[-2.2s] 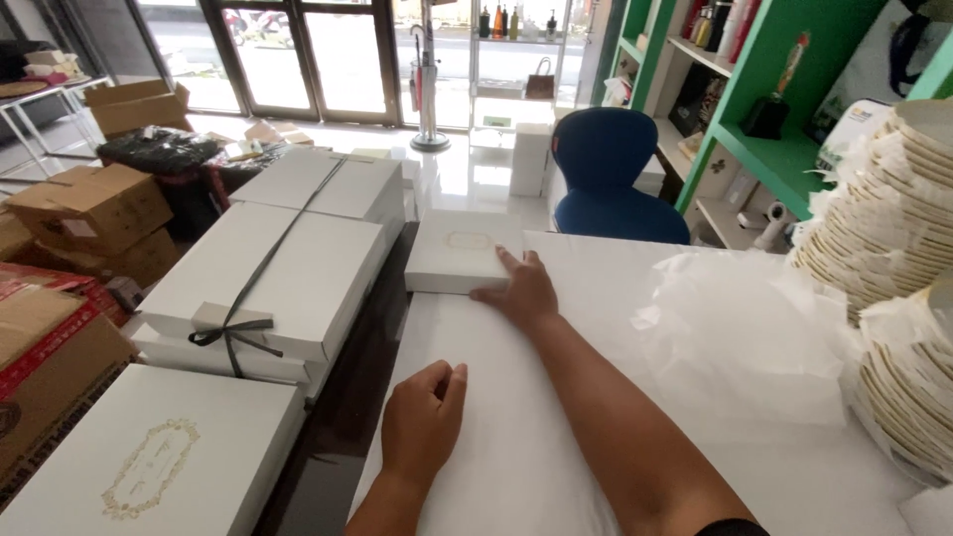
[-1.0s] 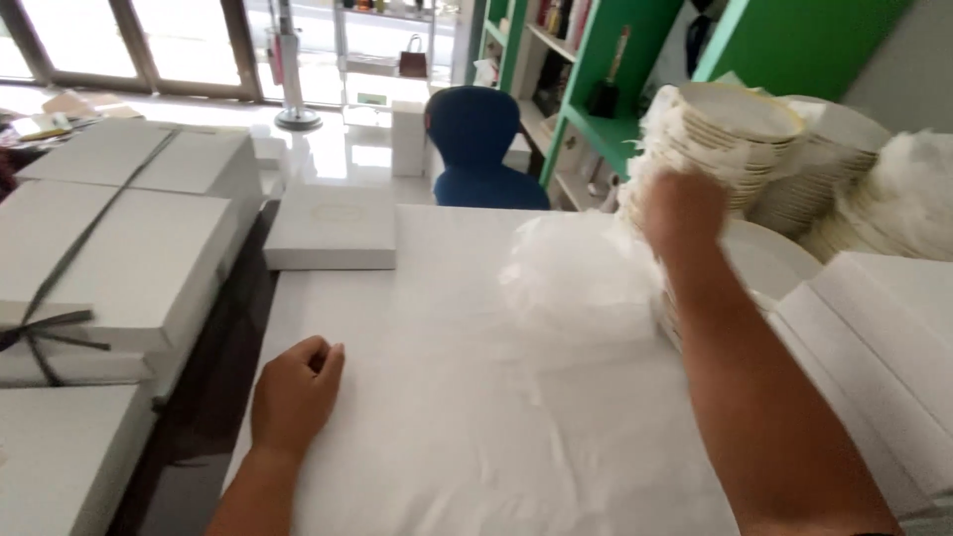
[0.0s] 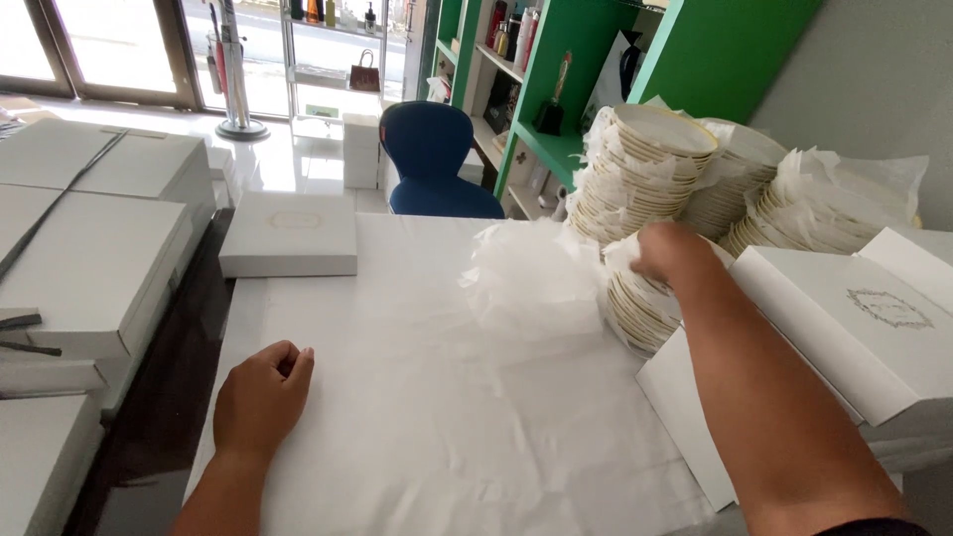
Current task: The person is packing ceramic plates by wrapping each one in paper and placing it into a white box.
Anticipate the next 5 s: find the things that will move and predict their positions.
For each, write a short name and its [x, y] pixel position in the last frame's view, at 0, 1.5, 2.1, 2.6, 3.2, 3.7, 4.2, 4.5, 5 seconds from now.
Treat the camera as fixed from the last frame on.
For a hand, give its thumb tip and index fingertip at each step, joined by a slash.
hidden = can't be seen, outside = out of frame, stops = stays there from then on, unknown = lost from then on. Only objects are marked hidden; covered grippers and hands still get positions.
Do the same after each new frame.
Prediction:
white plate with yellow rim: [706, 256] [672, 249] [685, 142] [476, 359] [433, 457] [434, 453] [433, 436] [422, 404] [473, 299]
left hand: [304, 354]/[292, 391] [307, 353]/[293, 391] [306, 351]/[295, 390] [324, 347]/[321, 372] [376, 404]/[392, 389] [358, 412]/[331, 428] [344, 396]/[321, 425] [327, 367]/[357, 364] [392, 430]/[383, 397]
right hand: [635, 266]/[654, 255] [651, 241]/[682, 227] [679, 163]/[701, 139] [498, 423]/[475, 388] outside/[423, 515] [491, 443]/[525, 449] [470, 400]/[462, 417] [479, 355]/[461, 343] [519, 311]/[509, 311]

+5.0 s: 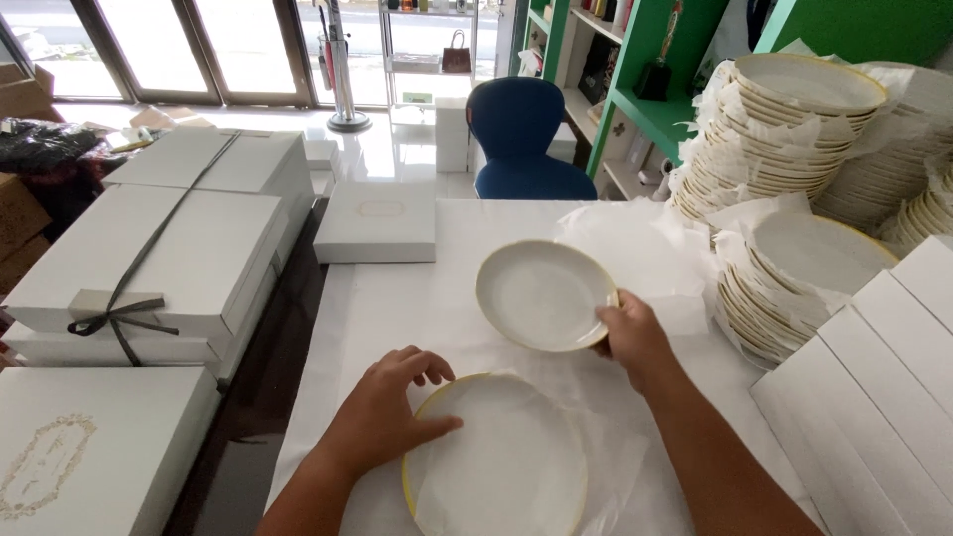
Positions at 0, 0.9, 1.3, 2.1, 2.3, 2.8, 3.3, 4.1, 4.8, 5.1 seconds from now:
thin white wrapping paper sheet: [514, 454] [496, 418] [509, 384] [463, 323] [480, 341] [483, 375] [492, 440] [498, 446] [499, 455] [499, 456]
left hand: [457, 426]/[450, 391] [449, 370]/[458, 375] [420, 355]/[429, 361] [361, 353]/[351, 379] [373, 343]/[394, 362] [405, 382]/[375, 305] [423, 380]/[390, 390] [419, 396]/[401, 415] [418, 398]/[400, 426] [417, 410]/[398, 436]
right hand: [602, 308]/[590, 306] [507, 380]/[510, 318] [577, 312]/[555, 326] [579, 338]/[547, 316] [575, 314]/[553, 343] [546, 370]/[560, 359] [552, 360]/[605, 376] [600, 392]/[627, 398] [612, 446]/[641, 486] [600, 329]/[607, 346]

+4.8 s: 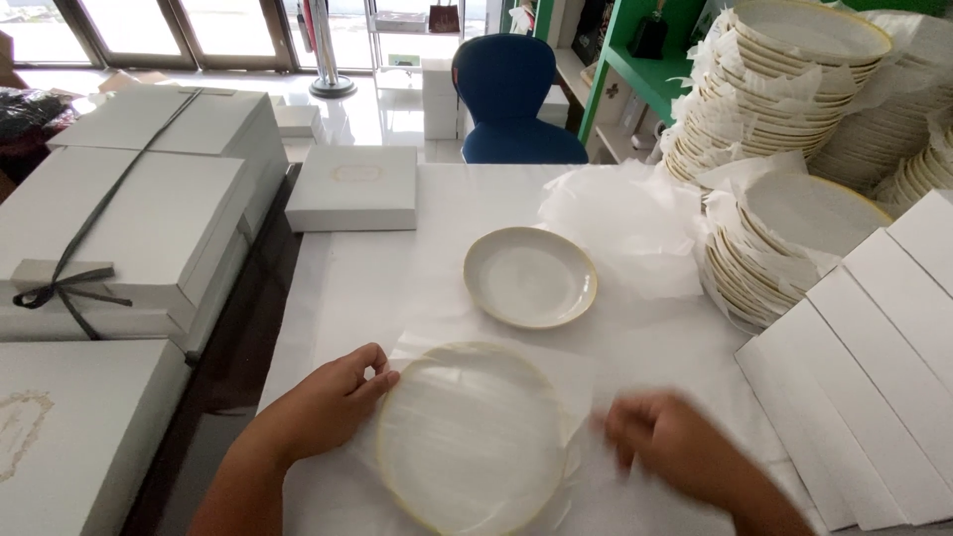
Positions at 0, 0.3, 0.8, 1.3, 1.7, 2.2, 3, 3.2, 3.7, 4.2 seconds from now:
white plate with yellow rim: [530, 277] [530, 277] [537, 250] [472, 418] [470, 433] [468, 440] [474, 433] [473, 434] [479, 442] [479, 442]
thin white wrapping paper sheet: [476, 427] [477, 429] [475, 431] [469, 528] [469, 528] outside hidden hidden hidden hidden
left hand: [392, 371]/[373, 400] [391, 383]/[371, 410] [373, 391]/[362, 416] [383, 385]/[371, 416] [385, 386]/[375, 414] [397, 376]/[359, 404] [400, 379]/[372, 406] [379, 334]/[367, 365] [392, 324]/[382, 318] [177, 370]/[199, 370]
right hand: [593, 415]/[622, 455] [584, 297]/[591, 314] [617, 271]/[616, 238] [568, 385]/[545, 348] [562, 399]/[541, 361] [540, 365]/[554, 333] [541, 384]/[536, 394] [532, 369]/[539, 391] [180, 531]/[141, 472] outside

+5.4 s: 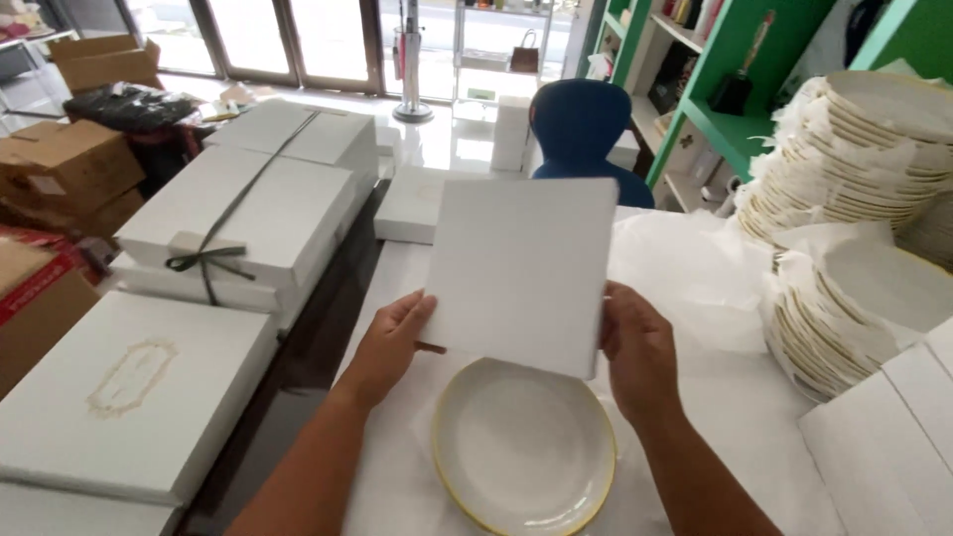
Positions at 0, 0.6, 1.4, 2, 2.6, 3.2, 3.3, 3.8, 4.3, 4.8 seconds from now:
white box with gold emblem: [521, 275] [507, 273] [506, 273] [499, 273] [504, 274] [548, 281] [542, 285] [537, 295] [535, 310] [534, 328]
left hand: [436, 297]/[446, 296] [426, 292]/[427, 265] [428, 293]/[431, 262] [418, 296]/[421, 265] [418, 295]/[423, 261] [457, 325]/[421, 259] [488, 350]/[445, 263] [546, 360]/[520, 279] [504, 339]/[478, 314] [479, 304]/[484, 333]
right hand: [614, 299]/[593, 290] [591, 312]/[589, 286] [591, 321]/[586, 298] [587, 325]/[585, 300] [587, 327]/[583, 309] [572, 334]/[597, 293] [566, 338]/[582, 302] [559, 359]/[556, 323] [587, 333]/[599, 310] [598, 308]/[592, 325]

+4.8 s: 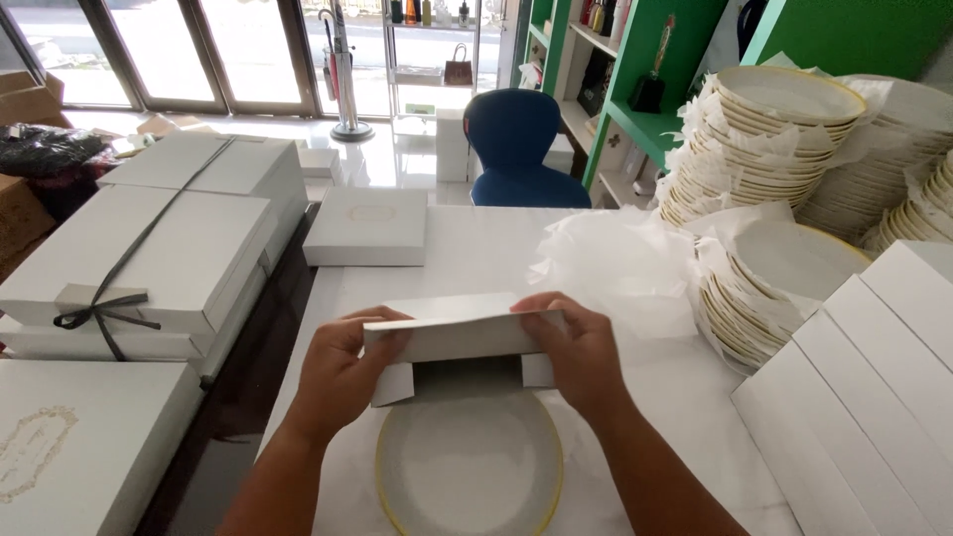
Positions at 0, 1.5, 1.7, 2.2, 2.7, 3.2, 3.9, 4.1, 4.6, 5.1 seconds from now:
white plate with yellow rim: [469, 460] [469, 460] [469, 460] [469, 460] [469, 460] [496, 456] [537, 444] [533, 434] [592, 419] [585, 377]
thin white wrapping paper sheet: hidden hidden hidden hidden hidden [572, 532] [522, 532] [521, 531] [564, 512] [548, 444]
white box with gold emblem: [462, 339] [460, 319] [469, 310] [484, 319] [461, 278] [457, 267] [460, 276] [463, 279] [471, 299] [483, 313]
left hand: [406, 322]/[416, 350] [415, 347]/[384, 301] [359, 328]/[370, 297] [376, 337]/[406, 343] [392, 338]/[421, 290] [390, 336]/[415, 284] [399, 332]/[428, 293] [403, 331]/[430, 293] [439, 365]/[454, 326] [493, 424]/[514, 372]
right hand: [527, 311]/[525, 328] [553, 300]/[546, 294] [565, 294]/[557, 289] [578, 284]/[571, 277] [567, 366]/[615, 406] [578, 438]/[562, 443] [588, 467]/[604, 448] [596, 451]/[590, 427] [667, 460]/[658, 429] [645, 408]/[638, 386]

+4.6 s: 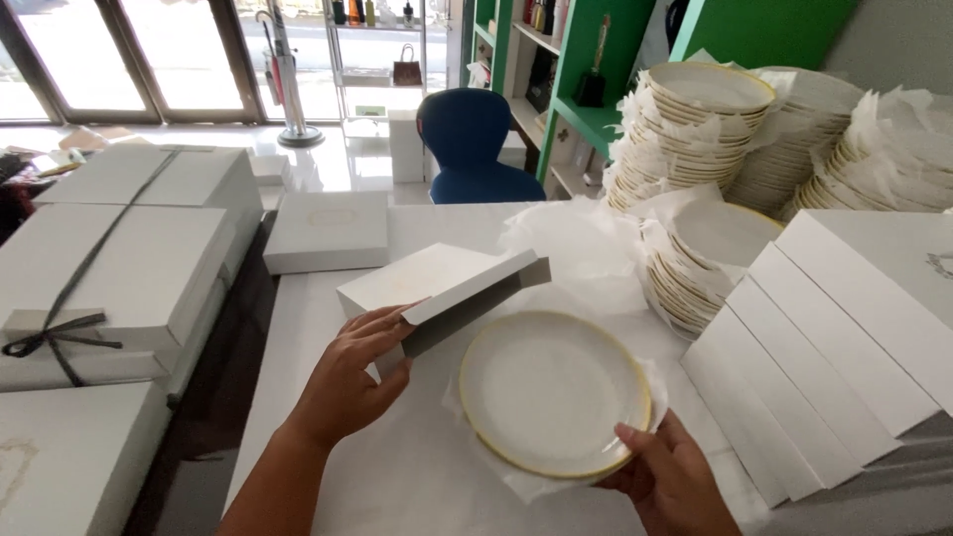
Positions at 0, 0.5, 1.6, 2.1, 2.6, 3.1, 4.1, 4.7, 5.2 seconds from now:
white plate with yellow rim: [554, 393] [544, 355] hidden [451, 271] [440, 272] [443, 295] hidden hidden hidden
thin white wrapping paper sheet: [536, 484] [517, 422] hidden hidden hidden hidden hidden hidden hidden
white box with gold emblem: [435, 295] [447, 306] [507, 324] [442, 268] [445, 331] [446, 343] [449, 346] stops
left hand: [408, 360]/[420, 321] [464, 409]/[480, 359] [451, 377]/[493, 335] [424, 347]/[391, 314] [409, 362]/[388, 311] [390, 351]/[349, 295] [352, 338]/[342, 290] [353, 329]/[371, 312] [357, 330]/[364, 316]
right hand: [623, 424]/[615, 398] [600, 379]/[593, 361] [553, 313]/[541, 312] [601, 241]/[585, 247] [484, 306]/[504, 283] [496, 324]/[535, 269] [548, 310]/[546, 292] [557, 296]/[546, 290] [561, 289]/[542, 287]

